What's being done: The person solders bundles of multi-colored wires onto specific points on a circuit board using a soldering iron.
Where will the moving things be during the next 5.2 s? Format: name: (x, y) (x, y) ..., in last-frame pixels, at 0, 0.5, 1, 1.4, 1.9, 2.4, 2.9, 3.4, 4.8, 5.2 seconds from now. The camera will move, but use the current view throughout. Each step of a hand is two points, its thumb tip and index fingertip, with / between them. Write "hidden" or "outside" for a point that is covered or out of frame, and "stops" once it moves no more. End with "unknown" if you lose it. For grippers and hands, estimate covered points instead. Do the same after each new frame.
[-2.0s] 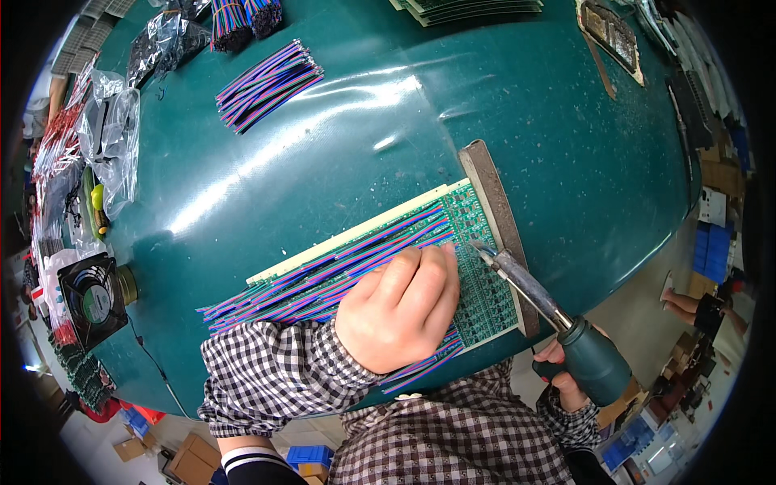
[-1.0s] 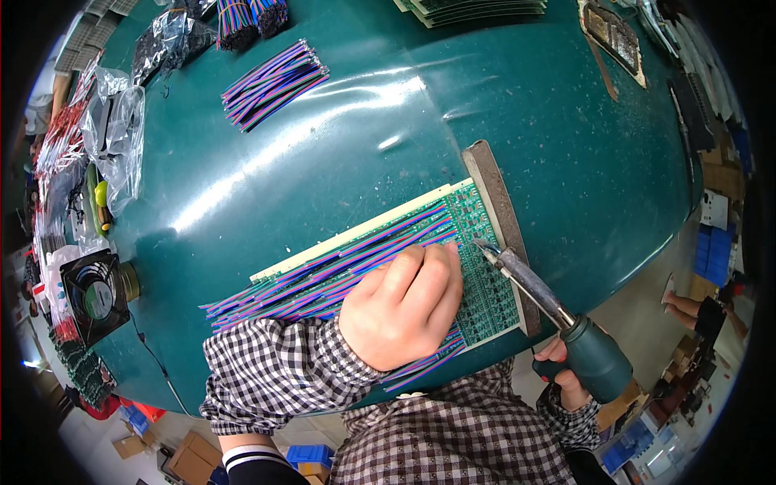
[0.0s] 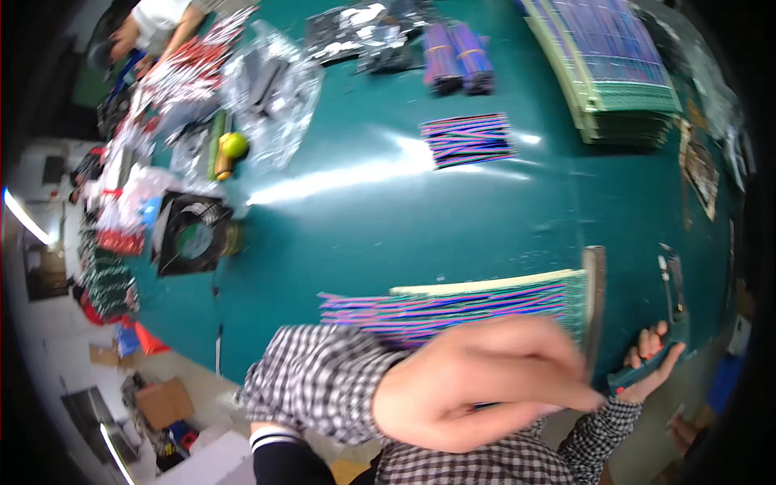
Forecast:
green soldering gun: (678, 325) (684, 320) (687, 325) (674, 329) (675, 331) (677, 324) (669, 348) (644, 396) (596, 406) (599, 408)
multi-colored ribbon wire: hidden hidden hidden hidden (469, 185) (472, 181) (522, 325) (522, 313) stops
right hand: (680, 344)/(660, 327) (679, 340)/(664, 324) (684, 340)/(667, 325) (676, 344)/(657, 329) (678, 346)/(659, 330) (681, 343)/(659, 324) (672, 369)/(651, 349) (633, 433)/(626, 394) (560, 436)/(582, 408) (563, 436)/(583, 408)

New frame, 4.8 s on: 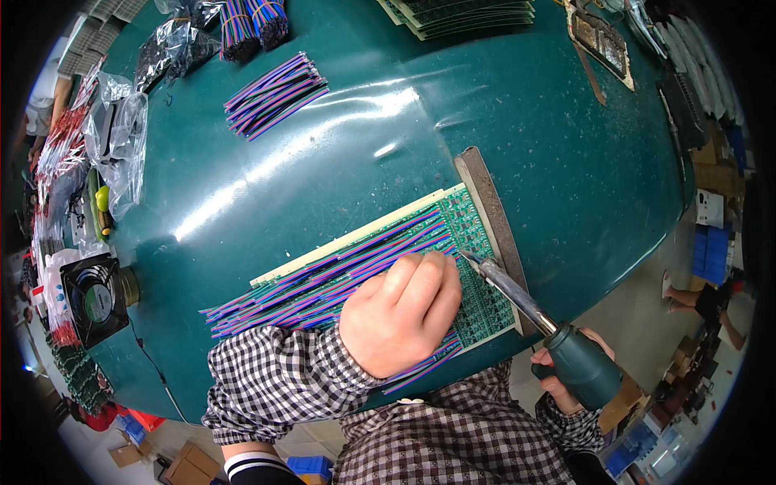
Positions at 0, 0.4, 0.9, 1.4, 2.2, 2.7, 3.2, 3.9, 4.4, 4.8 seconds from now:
green soldering gun: (560, 338) (565, 339) (568, 340) (562, 337) (566, 334) (696, 148) (743, 282) (563, 338) (561, 338) (570, 338)
right hand: (526, 386)/(545, 343) (529, 385)/(546, 343) (533, 390)/(546, 351) (530, 383)/(544, 343) (535, 386)/(546, 344) (690, 164)/(681, 157) unknown

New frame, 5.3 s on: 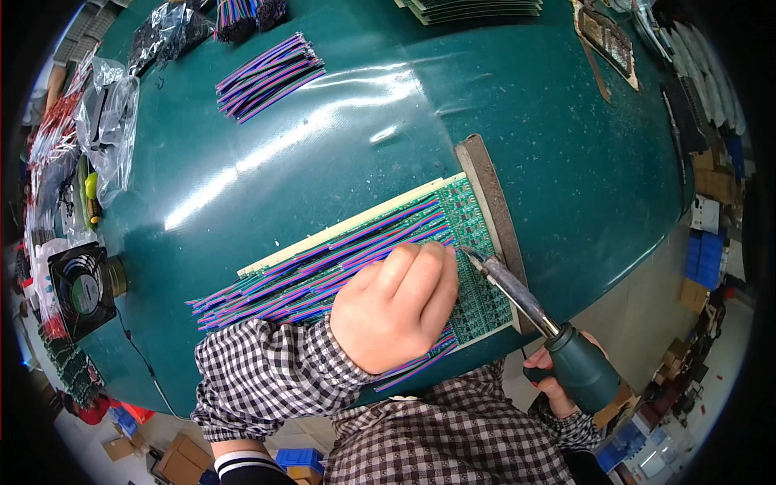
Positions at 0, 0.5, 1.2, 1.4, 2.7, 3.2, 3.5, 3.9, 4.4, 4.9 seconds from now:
green soldering gun: (563, 338) (565, 338) (564, 340) (560, 339) (563, 340) (564, 341) (562, 341) (559, 342) (570, 340) (624, 241)
right hand: (527, 387)/(534, 355) (527, 387)/(534, 354) (531, 386)/(532, 360) (527, 386)/(532, 359) (529, 387)/(532, 358) (529, 390)/(533, 362) (525, 390)/(530, 362) (523, 391)/(529, 361) (525, 389)/(530, 356) (636, 269)/(596, 249)

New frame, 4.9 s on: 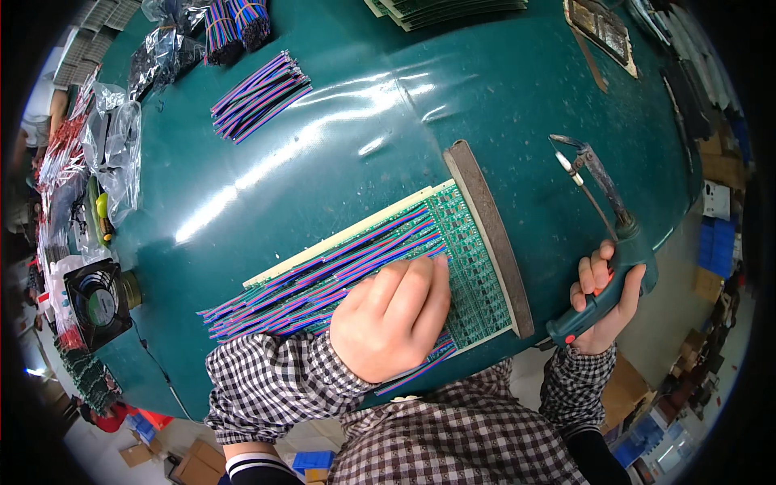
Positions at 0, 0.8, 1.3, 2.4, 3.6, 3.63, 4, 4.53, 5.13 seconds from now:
green soldering gun: (629, 236) (621, 236) (623, 233) (634, 304) (563, 343) (563, 343) (576, 345) (574, 347) (565, 347)
multi-colored ribbon wire: hidden (278, 126) (286, 159) (402, 275) (408, 274) stops
left hand: (422, 295)/(442, 258) (281, 135)/(272, 128) (306, 150)/(292, 144) (428, 306)/(444, 266) (432, 303)/(449, 269) (432, 303)/(449, 269) (430, 304)/(449, 269) (430, 303)/(449, 267) (428, 302)/(443, 268)
right hand: (643, 265)/(600, 246) (630, 261)/(600, 246) (630, 254)/(598, 237) (634, 351)/(605, 310) (527, 396)/(548, 347) (526, 396)/(547, 346) (536, 397)/(546, 358) (540, 395)/(542, 361) (525, 398)/(548, 349)

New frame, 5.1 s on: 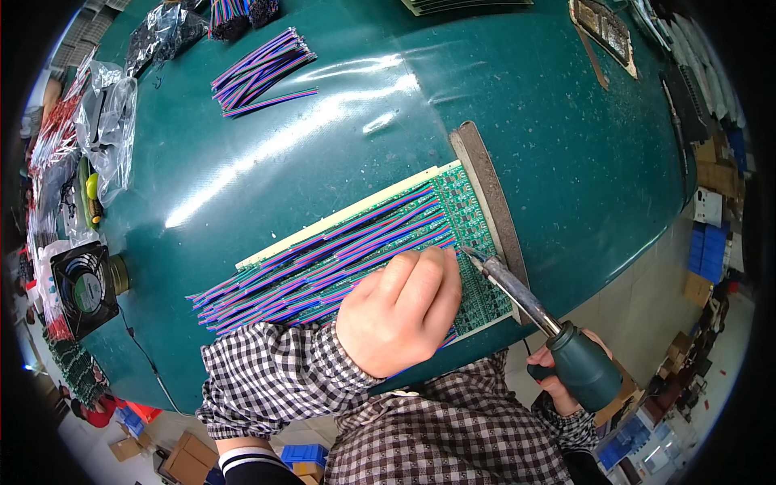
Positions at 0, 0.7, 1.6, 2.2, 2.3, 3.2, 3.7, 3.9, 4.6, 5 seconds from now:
green soldering gun: (563, 337) (569, 338) (563, 339) (570, 339) (568, 339) (564, 340) (564, 340) (563, 340) (583, 331) (627, 222)
right hand: (524, 389)/(545, 340) (533, 387)/(545, 342) (523, 392)/(544, 342) (532, 390)/(538, 352) (533, 392)/(538, 354) (528, 392)/(539, 351) (527, 389)/(537, 353) (526, 390)/(538, 351) (540, 387)/(550, 341) (634, 243)/(602, 227)

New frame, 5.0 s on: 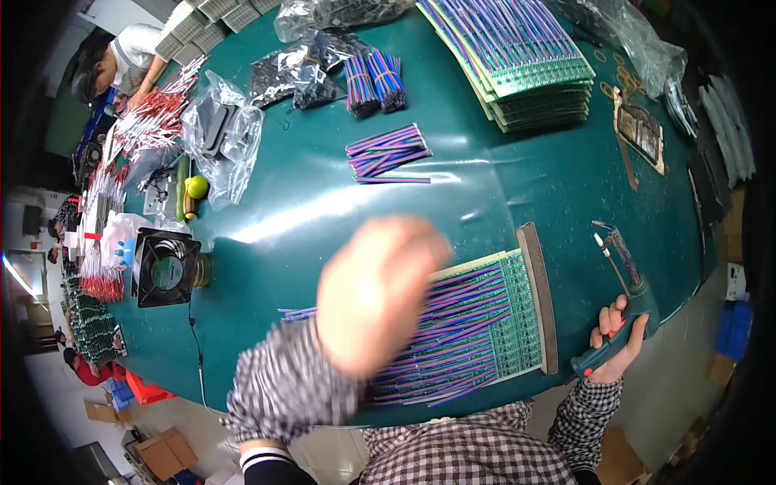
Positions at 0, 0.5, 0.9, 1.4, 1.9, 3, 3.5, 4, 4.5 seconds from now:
green soldering gun: (640, 295) (639, 295) (637, 287) (628, 360) (588, 391) (582, 393) (575, 393) stops
multi-colored ribbon wire: (392, 181) (392, 205) (410, 266) (473, 325) stops
left hand: (424, 280)/(443, 251) (402, 203)/(396, 196) (423, 257)/(426, 244) (483, 345)/(503, 315) (482, 344)/(503, 318) unknown
right hand: (645, 312)/(619, 300) (644, 310)/(618, 297) (646, 308)/(617, 296) (625, 397)/(608, 362) (558, 429)/(565, 406) (544, 430)/(568, 394) (537, 434)/(559, 397) stops

